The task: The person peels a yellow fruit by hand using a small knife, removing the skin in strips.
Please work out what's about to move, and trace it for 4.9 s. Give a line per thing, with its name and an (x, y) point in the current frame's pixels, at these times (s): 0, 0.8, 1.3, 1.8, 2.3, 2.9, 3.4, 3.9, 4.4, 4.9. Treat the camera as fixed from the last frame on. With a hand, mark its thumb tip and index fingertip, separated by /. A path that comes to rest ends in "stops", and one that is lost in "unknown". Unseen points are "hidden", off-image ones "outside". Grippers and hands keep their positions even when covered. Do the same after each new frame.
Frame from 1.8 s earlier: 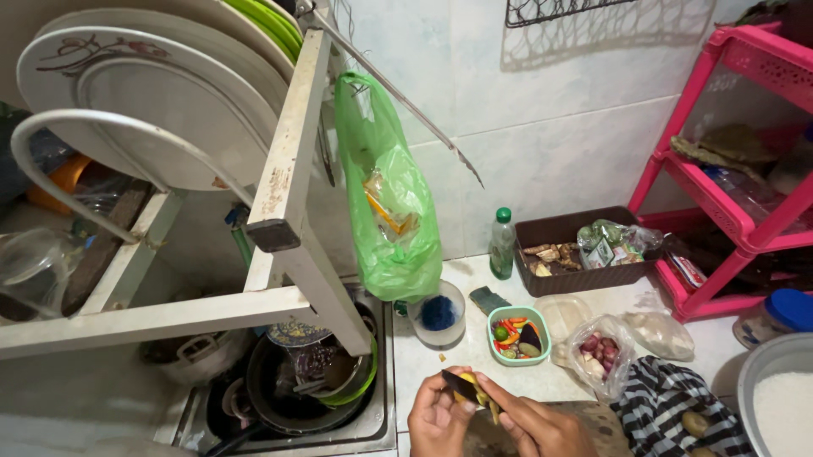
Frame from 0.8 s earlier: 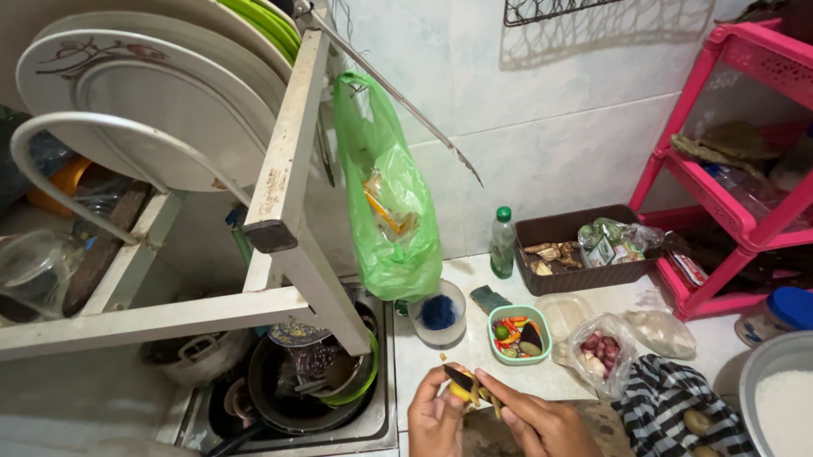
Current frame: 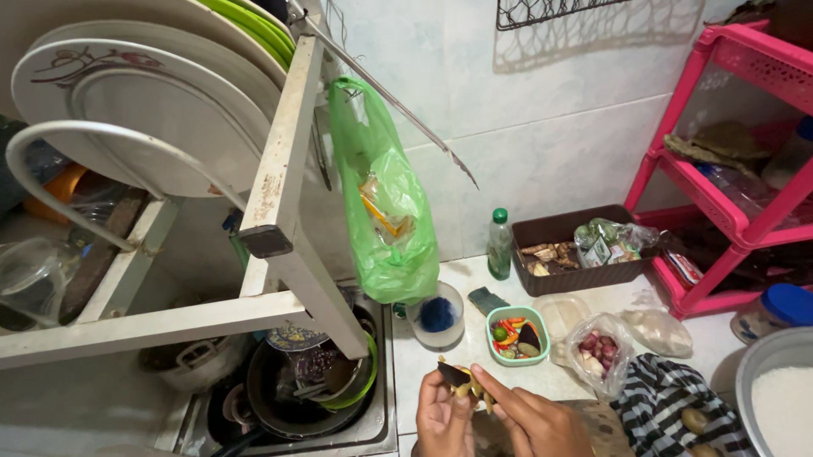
small black-bladed knife: (459, 377) (459, 389) (461, 382) (463, 382) (460, 380) (462, 386) (460, 378) (458, 374) (461, 368) (485, 361)
small yellow potato: (462, 381) (455, 379) (457, 380) (456, 381) (464, 379) (460, 376) (459, 379) (460, 378) (462, 383) (432, 371)
left hand: (462, 392)/(451, 369) (457, 387)/(446, 360) (465, 391)/(445, 364) (465, 396)/(446, 369) (465, 391)/(450, 369) (463, 390)/(446, 372) (464, 392)/(447, 376) (461, 388)/(448, 368) (464, 393)/(452, 372) (430, 379)/(421, 360)
right hand: (506, 415)/(481, 370) (504, 422)/(482, 379) (503, 417)/(481, 373) (504, 413)/(481, 372) (501, 410)/(483, 365) (512, 419)/(483, 370) (500, 408)/(479, 363) (497, 401)/(475, 356) (501, 401)/(476, 361) (508, 389)/(489, 358)

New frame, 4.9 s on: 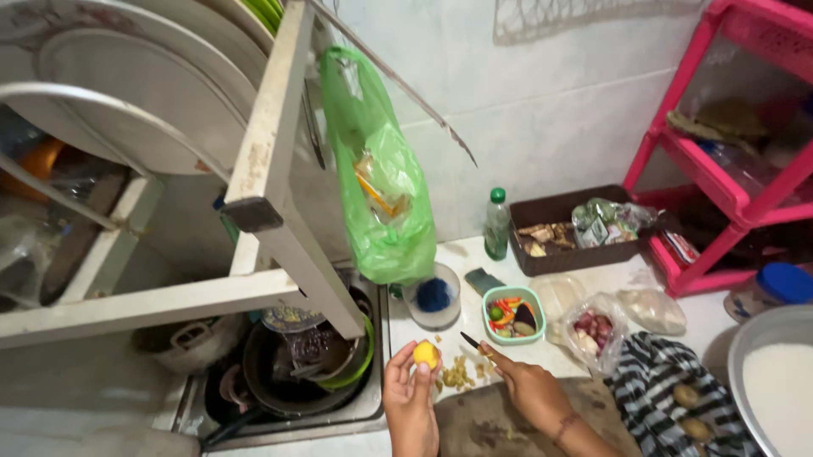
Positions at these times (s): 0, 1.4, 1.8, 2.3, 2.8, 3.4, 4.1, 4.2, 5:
small black-bladed knife: (478, 345) (455, 394) (462, 394) (453, 368) (458, 383) (469, 378) stops
small yellow potato: (426, 355) (435, 380) (443, 379) (453, 376) (451, 371) (463, 376) stops
left hand: (423, 363)/(414, 345) (443, 398)/(421, 375) (451, 399)/(427, 375) (458, 384)/(440, 367) (455, 385)/(435, 365) (469, 391)/(450, 377) (456, 390)/(449, 367) (454, 390)/(449, 367) (464, 392)/(450, 367)
right hand: (501, 372)/(482, 342) (491, 419)/(469, 381) (501, 420)/(474, 378) (495, 395)/(466, 351) (489, 404)/(476, 360) (501, 397)/(492, 365) (511, 412)/(485, 370) (512, 413)/(484, 372) (504, 405)/(486, 369)

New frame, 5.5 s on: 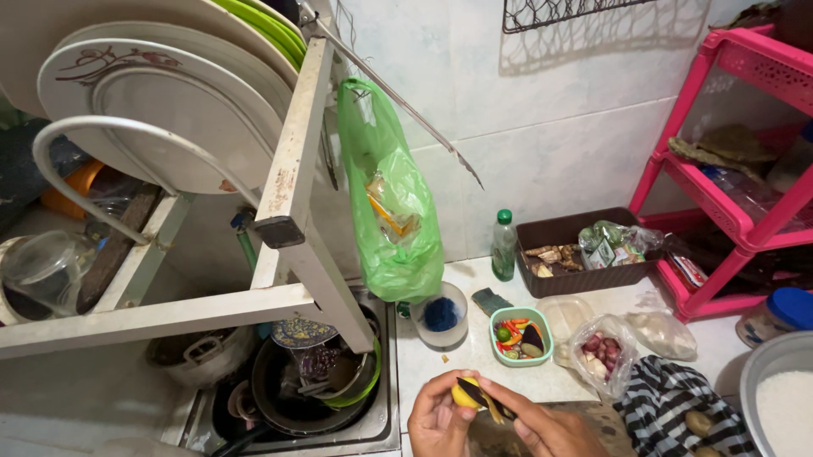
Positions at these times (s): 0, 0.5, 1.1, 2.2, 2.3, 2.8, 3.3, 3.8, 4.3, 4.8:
small black-bladed knife: (480, 396) (473, 398) (472, 392) (477, 394) (474, 392) (466, 375) (485, 363) (453, 405) (455, 398) (464, 399)
small yellow potato: (466, 392) (461, 390) (464, 388) (466, 384) (465, 384) (471, 392) (435, 380) (448, 391) (455, 393) (460, 391)
left hand: (471, 405)/(458, 377) (463, 401)/(452, 373) (466, 402)/(454, 380) (463, 397)/(457, 377) (463, 396)/(455, 377) (470, 396)/(460, 378) (423, 386)/(430, 372) (436, 400)/(439, 384) (434, 399)/(444, 382) (441, 399)/(457, 376)
right hand: (515, 422)/(491, 381) (509, 423)/(483, 378) (511, 420)/(487, 377) (509, 418)/(491, 377) (511, 417)/(486, 375) (504, 402)/(484, 369) (513, 400)/(480, 360) (484, 427)/(467, 377) (486, 416)/(471, 377) (494, 416)/(480, 380)

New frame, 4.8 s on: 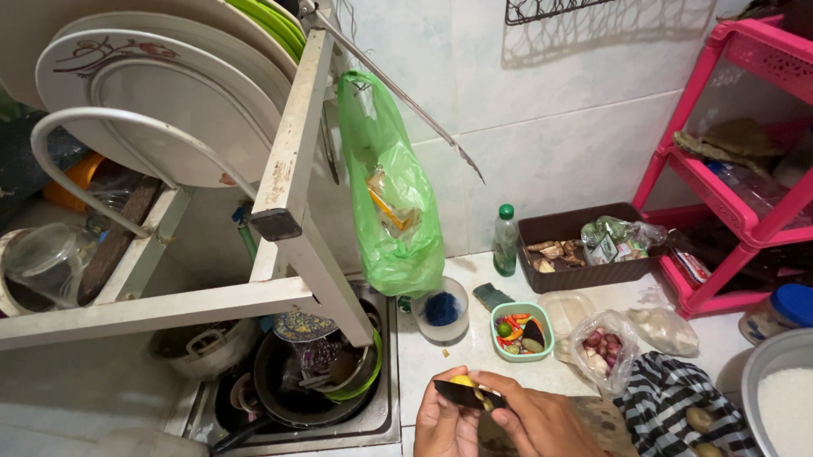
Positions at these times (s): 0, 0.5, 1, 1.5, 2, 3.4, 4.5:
small black-bladed knife: (465, 395) (467, 397) (467, 391) (473, 389) (474, 394) (497, 353) (479, 360)
small yellow potato: (461, 387) (460, 383) (460, 381) (468, 379) (465, 380) (469, 378) (444, 389)
left hand: (442, 394)/(458, 372) (454, 391)/(458, 364) (455, 388)/(459, 362) (462, 391)/(456, 367) (467, 396)/(457, 372) (471, 394)/(457, 371) (449, 400)/(437, 384)
right hand: (495, 412)/(481, 376) (500, 414)/(482, 373) (499, 415)/(479, 368) (504, 411)/(489, 374) (514, 421)/(488, 372) (514, 390)/(497, 361) (495, 376)/(478, 349)

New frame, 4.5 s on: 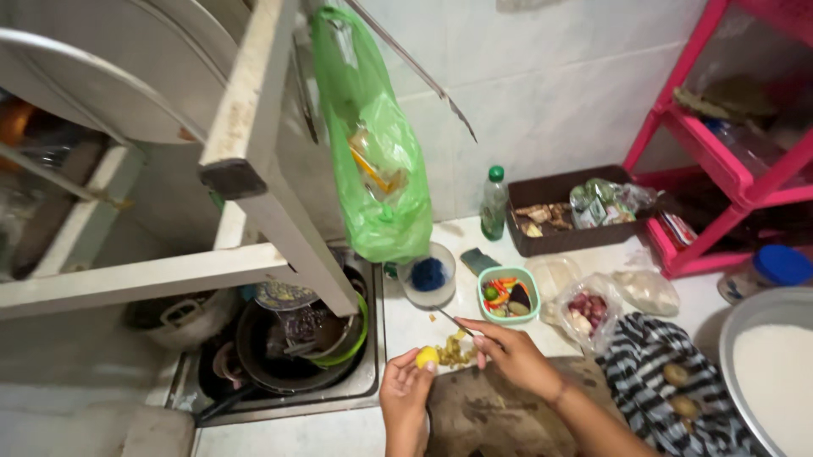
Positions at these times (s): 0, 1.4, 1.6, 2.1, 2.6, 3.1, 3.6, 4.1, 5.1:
small black-bladed knife: (461, 326) (554, 360) (620, 371) (631, 376) (644, 381) (567, 353) (485, 371) (479, 379) (479, 362)
small yellow potato: (427, 358) (563, 380) (563, 383) (563, 383) (563, 383) hidden hidden hidden hidden
small brown-skinned potato: (685, 408) (685, 408) (687, 404) (692, 396) (651, 374) (507, 379) (473, 363) (463, 365) (481, 377)
left hand: (431, 366)/(419, 351) (536, 402)/(525, 365) (500, 421)/(494, 385) (453, 334)/(450, 327) (475, 364)/(474, 361) (493, 380)/(493, 350) (465, 372)/(461, 344) (463, 380)/(451, 350) (480, 388)/(464, 362)
right hand: (477, 341)/(460, 316) (562, 399)/(565, 359) (616, 387)/(616, 370) (695, 404)/(690, 403) (646, 383)/(655, 365) (524, 401)/(522, 365) (529, 395)/(507, 354) (521, 404)/(497, 367) (511, 382)/(498, 353)

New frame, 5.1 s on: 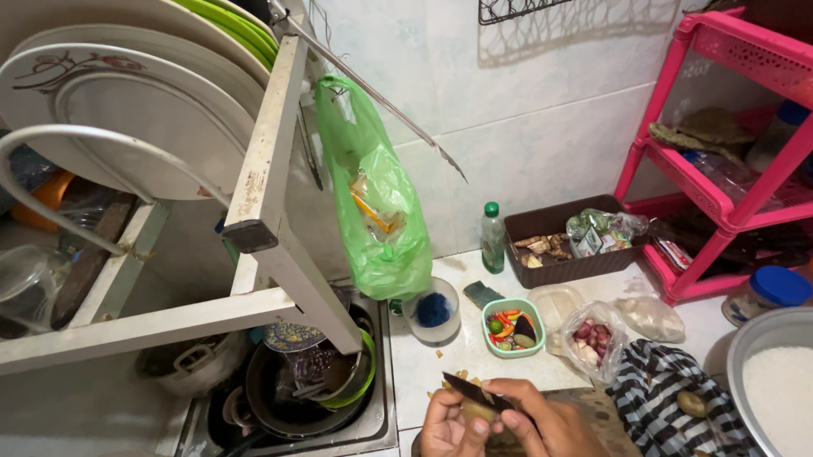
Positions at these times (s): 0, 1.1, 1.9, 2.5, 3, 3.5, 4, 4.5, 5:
small black-bladed knife: (475, 392) (480, 410) (480, 403) (475, 392) (480, 406) (474, 400) (471, 391) (471, 392) (472, 398)
small brown-skinned potato: (479, 408) (470, 394) (474, 394) (480, 396) (468, 388) stops
left hand: (480, 420)/(465, 394) (467, 402)/(463, 379) (473, 402)/(463, 380) (471, 400)/(470, 372) (461, 398)/(458, 376) stops
right hand: (507, 411)/(494, 382) (519, 433)/(497, 397) (520, 429)/(498, 388) (514, 416)/(492, 375) (521, 425)/(500, 386) (510, 421)/(494, 380) stops

